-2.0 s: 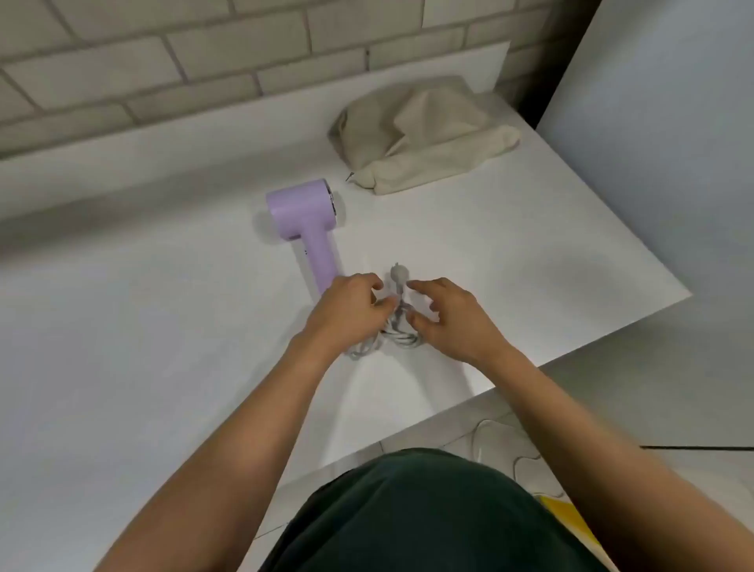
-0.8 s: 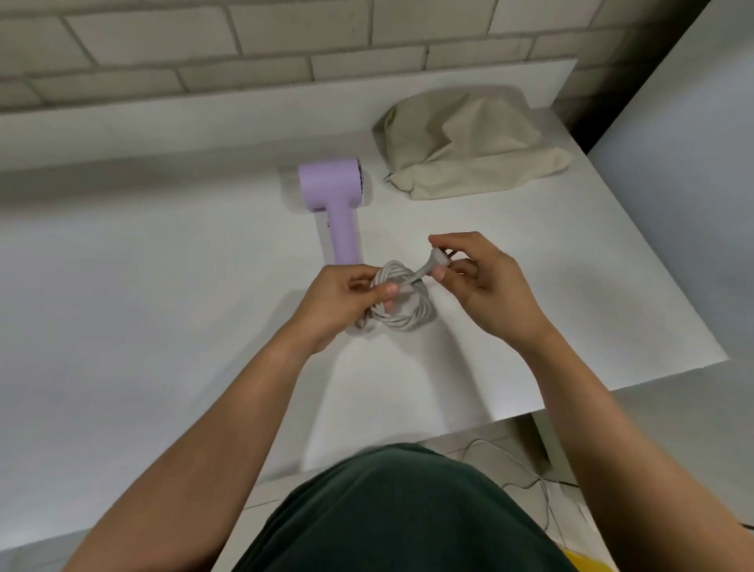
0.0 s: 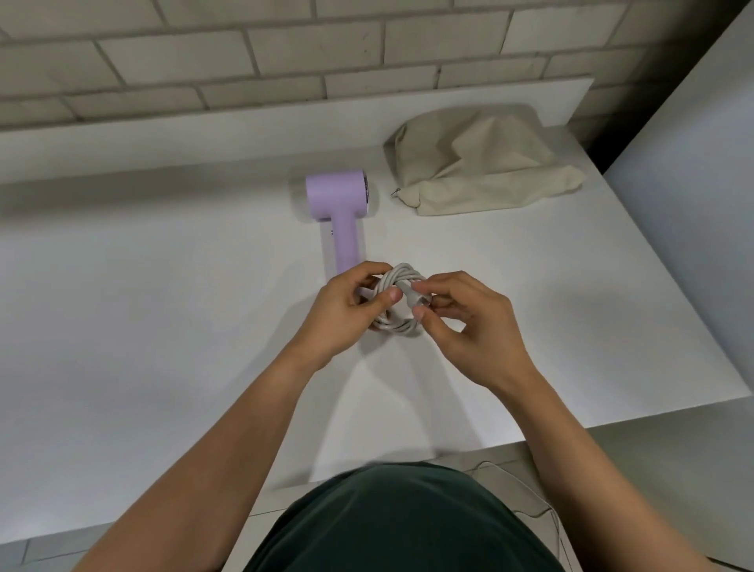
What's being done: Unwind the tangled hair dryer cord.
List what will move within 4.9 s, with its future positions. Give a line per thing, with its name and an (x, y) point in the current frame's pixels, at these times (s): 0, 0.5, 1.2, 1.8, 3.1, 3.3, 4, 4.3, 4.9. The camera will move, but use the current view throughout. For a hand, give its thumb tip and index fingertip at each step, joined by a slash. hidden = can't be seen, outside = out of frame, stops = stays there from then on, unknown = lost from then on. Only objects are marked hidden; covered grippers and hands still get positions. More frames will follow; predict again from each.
grey hair dryer cord: (399, 300) (406, 307) (401, 317) (403, 302) (383, 327) (384, 339) (397, 324) (402, 331) (405, 327)
left hand: (397, 287)/(397, 272) (401, 296)/(412, 277) (393, 300)/(390, 291) (355, 282)/(360, 277) (371, 322)/(368, 330) (376, 331)/(375, 327) (384, 339)/(368, 305) (390, 330)/(387, 311) (390, 335)/(383, 316)
right hand: (421, 308)/(418, 286) (422, 316)/(422, 297) (407, 324)/(412, 285) (424, 283)/(418, 273) (397, 312)/(376, 292) (385, 328)/(366, 316) (416, 295)/(407, 293) (408, 296)/(398, 288) (450, 262)/(457, 258)

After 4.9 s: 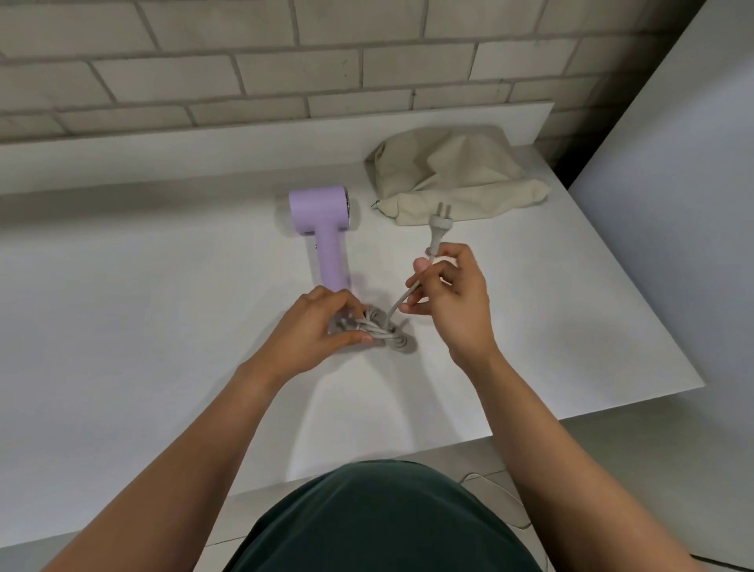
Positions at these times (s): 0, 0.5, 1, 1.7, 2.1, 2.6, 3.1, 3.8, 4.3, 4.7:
grey hair dryer cord: (382, 326) (389, 319) (378, 312) (372, 303) (373, 300) (379, 292) (379, 303) (383, 286) (385, 284) (377, 295)
left hand: (368, 334)/(361, 316) (368, 315)/(379, 303) (357, 299)/(373, 286) (356, 279)/(377, 273) (363, 277)/(383, 273) (382, 280)/(387, 269) (378, 280)/(377, 288) (382, 283)/(380, 282) (401, 293)/(398, 288) (383, 297)/(390, 294)
right hand: (421, 262)/(428, 259) (439, 277)/(443, 263) (431, 269)/(426, 272) (381, 280)/(381, 279) (389, 300)/(391, 291) (400, 259)/(402, 263) (403, 275)/(386, 238) (410, 244)/(404, 247) (429, 232)/(424, 234) (460, 227)/(450, 230)

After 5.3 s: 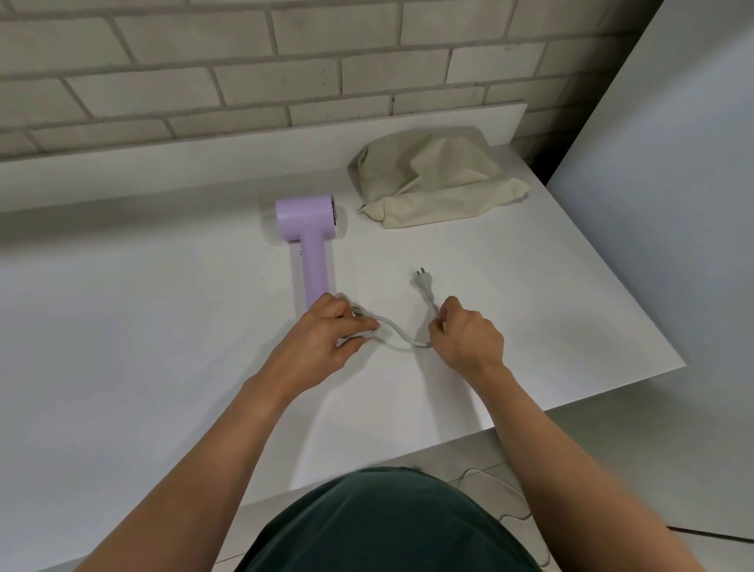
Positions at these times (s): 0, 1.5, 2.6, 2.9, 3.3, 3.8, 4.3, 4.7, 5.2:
grey hair dryer cord: (368, 320) (377, 293) (387, 285) (387, 285) (386, 285) (384, 285) (387, 288) (386, 289) (393, 290)
purple hair dryer: (310, 233) (321, 225) (321, 218) (321, 216) (320, 215) (318, 208) stops
left hand: (366, 336)/(376, 320) (345, 271)/(360, 274) (360, 257)/(369, 263) (350, 259)/(360, 256) (367, 244)/(364, 254) (338, 239)/(340, 245) (382, 247)/(365, 256) (348, 232)/(353, 214) (371, 240)/(363, 246)
right hand: (445, 319)/(452, 321) (395, 273)/(386, 259) (396, 271)/(390, 259) (400, 271)/(388, 265) (401, 274)/(391, 262) (397, 273)/(391, 263) (398, 276)/(393, 259) (401, 280)/(396, 265) (403, 279)/(399, 264)

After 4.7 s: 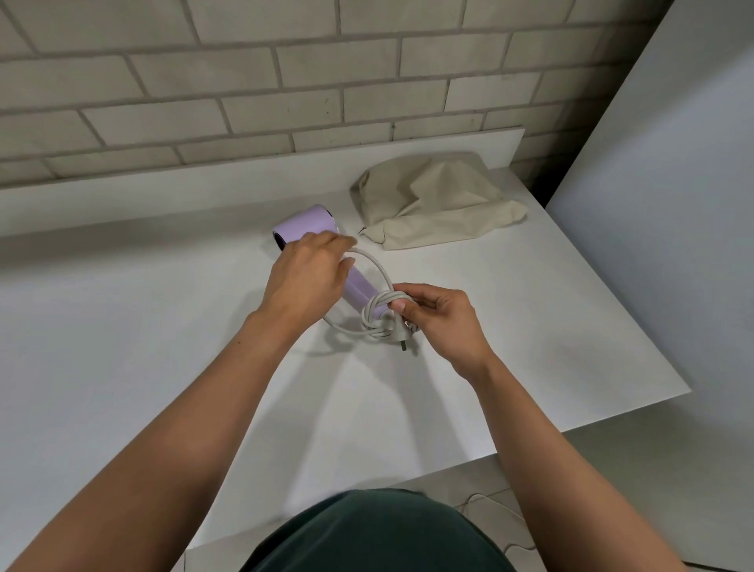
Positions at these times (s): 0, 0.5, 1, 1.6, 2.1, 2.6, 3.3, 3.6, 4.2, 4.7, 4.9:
grey hair dryer cord: (383, 313) (390, 314) (389, 314) (386, 317) (377, 326) (364, 335) (351, 316) (360, 311) (366, 319) (352, 318) (356, 317)
purple hair dryer: (312, 231) (312, 231) (319, 246) (316, 250) (310, 250) (310, 250) (306, 245) (310, 245) stops
left hand: (346, 256)/(351, 239) (368, 264)/(361, 270) (323, 283)/(331, 294) (330, 344)/(325, 366) (340, 372)/(363, 324) (354, 340)/(360, 333) (346, 304)/(334, 284) (327, 290)/(333, 291) (339, 305)/(348, 310) (349, 303)/(346, 297) (349, 299)/(351, 296)
right hand: (398, 304)/(392, 290) (400, 303)/(396, 288) (403, 301)/(397, 289) (396, 301)/(393, 284) (385, 305)/(376, 300) (391, 324)/(376, 306) (376, 313)/(377, 298) (384, 304)/(387, 298) (381, 306)/(387, 304) (373, 316)/(375, 292) (379, 302)/(367, 300)

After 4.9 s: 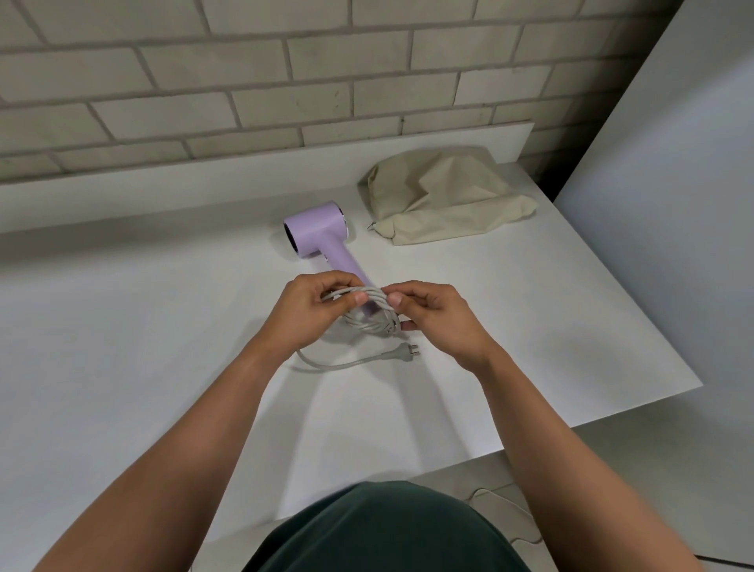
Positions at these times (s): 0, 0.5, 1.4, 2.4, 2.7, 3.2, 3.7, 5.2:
grey hair dryer cord: (371, 311) (376, 318) (379, 305) (380, 301) (385, 309) (382, 296) (381, 311) (372, 312)
left hand: (364, 294)/(365, 291) (382, 314)/(383, 302) (366, 279)/(376, 306) (372, 290)/(371, 271) (383, 293)/(389, 283) (377, 273)/(381, 273) (378, 274)/(383, 285) (381, 292)/(387, 287)
right hand: (394, 297)/(382, 295) (393, 299)/(384, 300) (412, 294)/(406, 292) (421, 278)/(428, 285) (403, 292)/(393, 276) (424, 252)/(422, 253) (390, 284)/(377, 260) (400, 253)/(396, 248)

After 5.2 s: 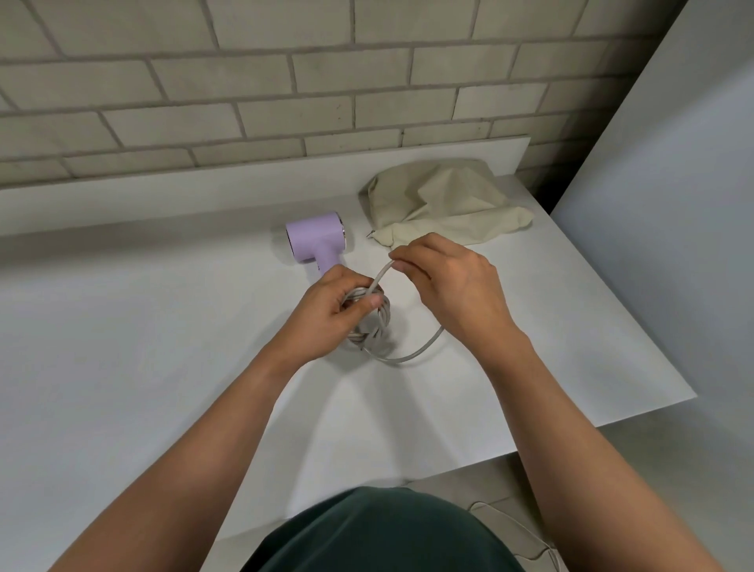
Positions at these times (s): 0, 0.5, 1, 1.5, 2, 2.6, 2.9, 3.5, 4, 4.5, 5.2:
grey hair dryer cord: (369, 316) (365, 318) (355, 313) (350, 310) (348, 320) (330, 321) (319, 315) (319, 316) (320, 306) (308, 294) (307, 292)
left hand: (378, 297)/(384, 293) (383, 299)/(382, 296) (363, 284)/(366, 290) (358, 279)/(359, 287) (366, 302)/(363, 305) (333, 323)/(351, 281) (303, 328)/(308, 280) (316, 290)/(326, 289) (321, 274)/(325, 276) (295, 258)/(304, 261) (297, 255)/(308, 262)
right hand: (397, 259)/(393, 254) (382, 285)/(369, 278) (412, 256)/(404, 244) (471, 311)/(460, 315) (449, 308)/(460, 273) (327, 362)/(321, 310) (329, 355)/(328, 293) (348, 335)/(346, 332) (339, 341)/(350, 324) (362, 351)/(350, 348) (343, 332)/(360, 323)

